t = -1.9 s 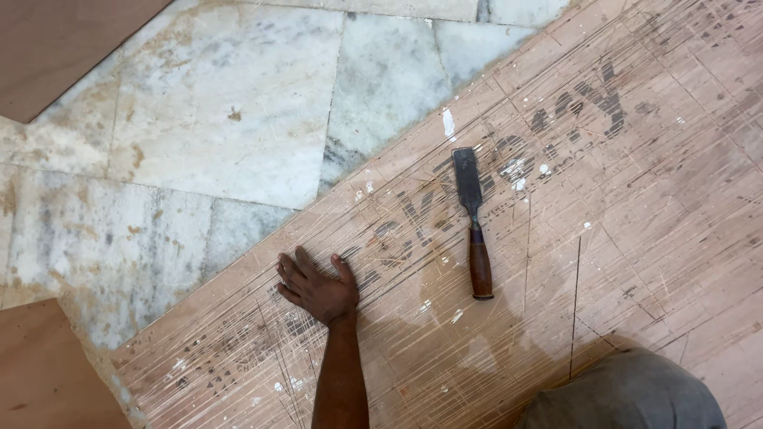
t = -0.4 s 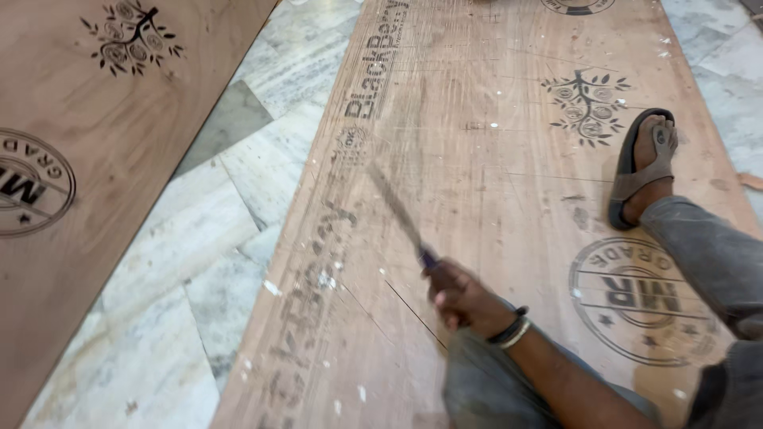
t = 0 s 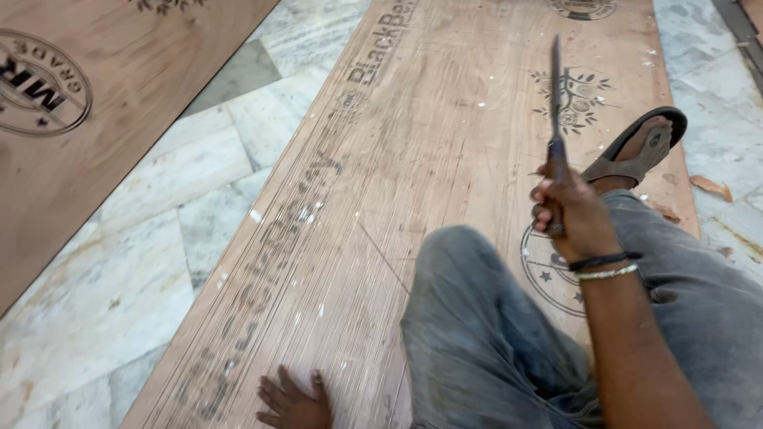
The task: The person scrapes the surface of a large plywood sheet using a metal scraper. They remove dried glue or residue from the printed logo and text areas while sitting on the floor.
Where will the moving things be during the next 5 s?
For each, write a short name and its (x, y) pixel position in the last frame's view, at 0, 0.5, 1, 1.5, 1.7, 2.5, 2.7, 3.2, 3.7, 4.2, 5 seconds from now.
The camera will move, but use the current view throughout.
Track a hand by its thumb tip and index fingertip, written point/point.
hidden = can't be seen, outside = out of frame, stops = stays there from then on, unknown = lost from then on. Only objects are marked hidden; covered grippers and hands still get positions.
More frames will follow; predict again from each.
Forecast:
metal chisel scraper with brown wooden handle: (556, 136) (497, 80) (351, 91) (401, 163) (379, 194) (378, 211) (375, 209) (375, 196) (370, 191) (372, 194) (375, 207)
left hand: (314, 365)/(273, 363) (326, 414)/(287, 406) (317, 392)/(288, 378) (279, 254)/(253, 272) (323, 198)/(315, 218) (375, 191)/(384, 197) (363, 196)/(373, 198) (370, 190)/(378, 193) (366, 187)/(374, 187) (365, 184)/(379, 193) (362, 194)/(380, 202)
right hand: (547, 180)/(541, 171) (498, 110)/(495, 103) (362, 115)/(364, 110) (415, 162)/(416, 173) (386, 184)/(384, 195) (375, 202)/(376, 216) (375, 205)/(380, 209) (382, 199)/(379, 184) (377, 195)/(374, 181) (377, 204)/(376, 187) (385, 205)/(381, 223)

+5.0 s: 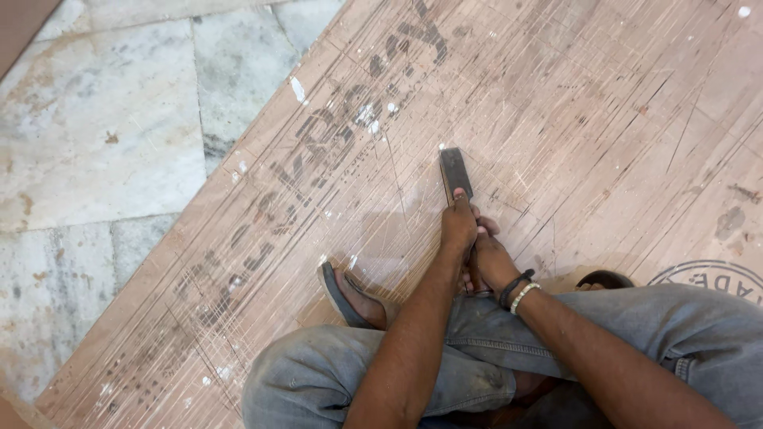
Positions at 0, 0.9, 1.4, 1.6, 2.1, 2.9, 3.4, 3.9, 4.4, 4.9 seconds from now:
metal chisel scraper with brown wooden handle: (465, 214) (461, 219) (433, 212) (430, 210) (430, 210) (423, 203) (420, 202) (420, 202) (417, 198) (418, 193)
left hand: (455, 189)/(476, 215) (452, 192)/(472, 217) (415, 185)/(443, 202) (415, 185)/(443, 202) (414, 184)/(441, 203) (410, 179)/(436, 200) stops
right hand: (481, 228)/(462, 246) (477, 229)/(463, 253) (452, 234)/(447, 235) (450, 234)/(448, 232) (446, 234)/(444, 232) (440, 228)/(440, 224) stops

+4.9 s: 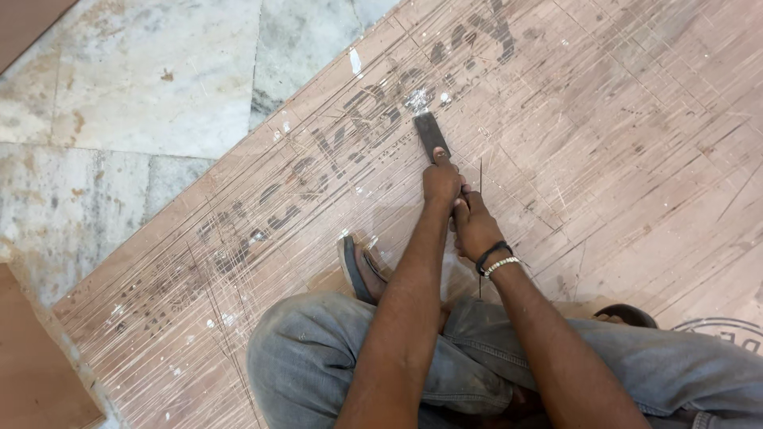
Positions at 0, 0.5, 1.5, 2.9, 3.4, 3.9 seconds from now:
metal chisel scraper with brown wooden handle: (445, 172) (444, 179) (443, 177) (448, 168) (451, 162) (453, 157)
left hand: (438, 153)/(461, 180) (437, 151)/(459, 178) (437, 150)/(458, 176) (441, 138)/(458, 169) (450, 135)/(468, 168) (452, 135)/(469, 164)
right hand: (457, 205)/(458, 207) (458, 204)/(458, 208) (456, 205)/(457, 201) (454, 187)/(457, 181) (462, 189)/(461, 194) (462, 189)/(463, 194)

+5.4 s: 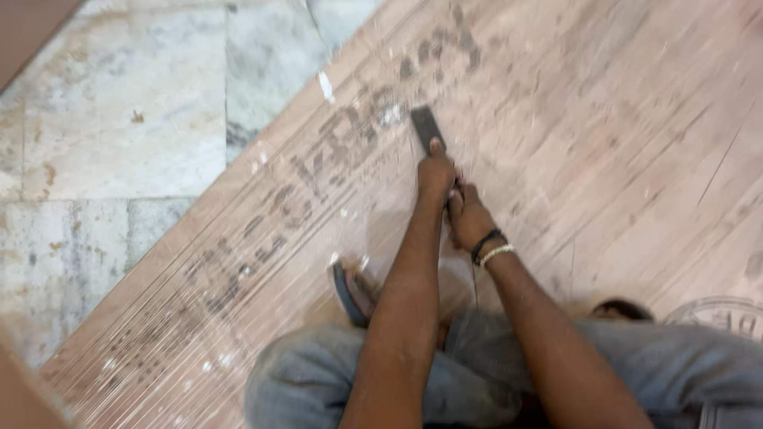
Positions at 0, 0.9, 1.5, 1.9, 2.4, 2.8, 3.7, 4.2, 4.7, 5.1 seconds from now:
metal chisel scraper with brown wooden handle: (441, 166) (443, 172) (444, 166) (446, 168) (439, 157) (437, 144) (434, 126) (431, 157) (433, 193) (435, 183)
left hand: (439, 144)/(458, 173) (437, 143)/(458, 170) (438, 141)/(460, 169) (437, 143)/(459, 169) (432, 133)/(454, 158) (429, 124)/(451, 150) (429, 103)/(443, 134) (430, 131)/(440, 162) (431, 174)/(448, 187) (430, 170)/(450, 190)
right hand: (455, 196)/(457, 193) (454, 195)/(458, 189) (457, 196)/(459, 195) (456, 194)/(457, 197) (451, 183)/(453, 185) (448, 171)/(448, 175) (437, 167)/(450, 130) (438, 202)/(450, 164) (446, 236)/(444, 207) (451, 228)/(452, 199)

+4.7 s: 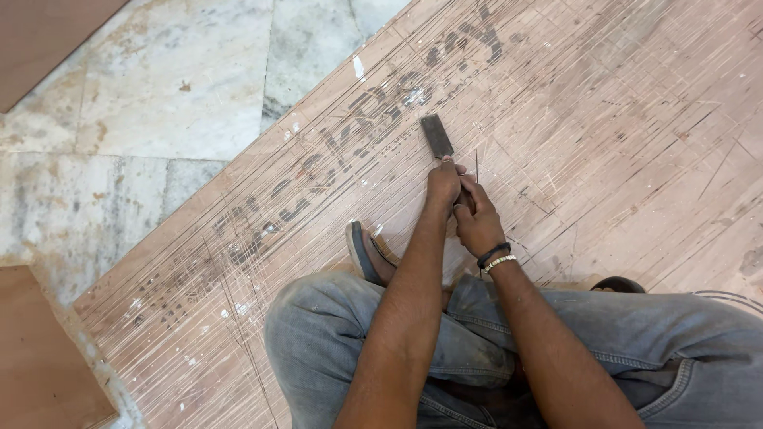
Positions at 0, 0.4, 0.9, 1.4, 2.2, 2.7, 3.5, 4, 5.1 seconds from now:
metal chisel scraper with brown wooden handle: (449, 170) (452, 161) (450, 157) (448, 148) (449, 154) (448, 158) (446, 156) (446, 147) (441, 156)
left hand: (449, 156)/(464, 170) (449, 151)/(466, 172) (447, 144)/(462, 165) (445, 138)/(460, 157) (447, 140)/(462, 161) (444, 141)/(461, 162) (443, 139)/(458, 159) (442, 133)/(459, 155) (438, 139)/(454, 161)
right hand: (460, 207)/(460, 182) (465, 200)/(468, 174) (460, 197)/(464, 171) (457, 187)/(463, 160) (461, 190)/(465, 163) (457, 190)/(461, 162) (455, 190)/(461, 164) (454, 184)/(462, 155) (449, 189)/(459, 160)

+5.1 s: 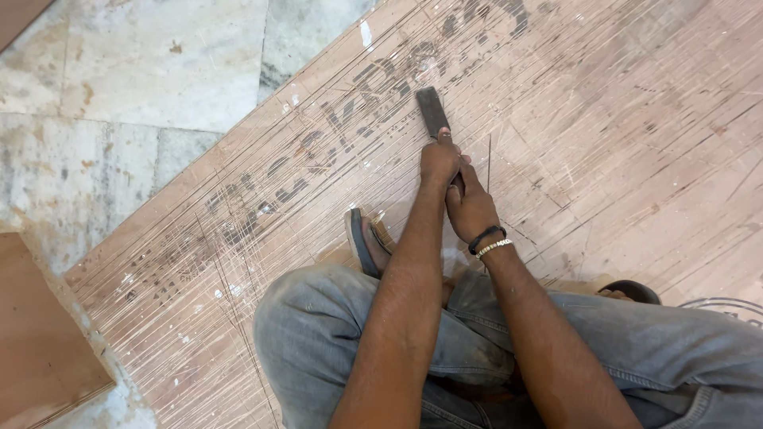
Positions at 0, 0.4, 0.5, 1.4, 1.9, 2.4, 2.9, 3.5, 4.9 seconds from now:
metal chisel scraper with brown wooden handle: (446, 147) (443, 142) (441, 143) (441, 149) (441, 150) (461, 160) (456, 150) (449, 129) (455, 121)
left hand: (444, 126)/(460, 151) (442, 122)/(456, 149) (442, 128)/(456, 153) (442, 128)/(454, 155) (445, 124)/(456, 152) (460, 134)/(469, 155) (446, 126)/(461, 132) (445, 110)/(452, 116) (450, 102)/(457, 109)
right hand: (453, 185)/(465, 153) (450, 185)/(463, 151) (449, 188)/(461, 154) (448, 189)/(462, 158) (449, 190)/(464, 160) (482, 175)/(459, 178) (474, 174)/(470, 177) (507, 112)/(515, 102) (620, 134)/(604, 79)

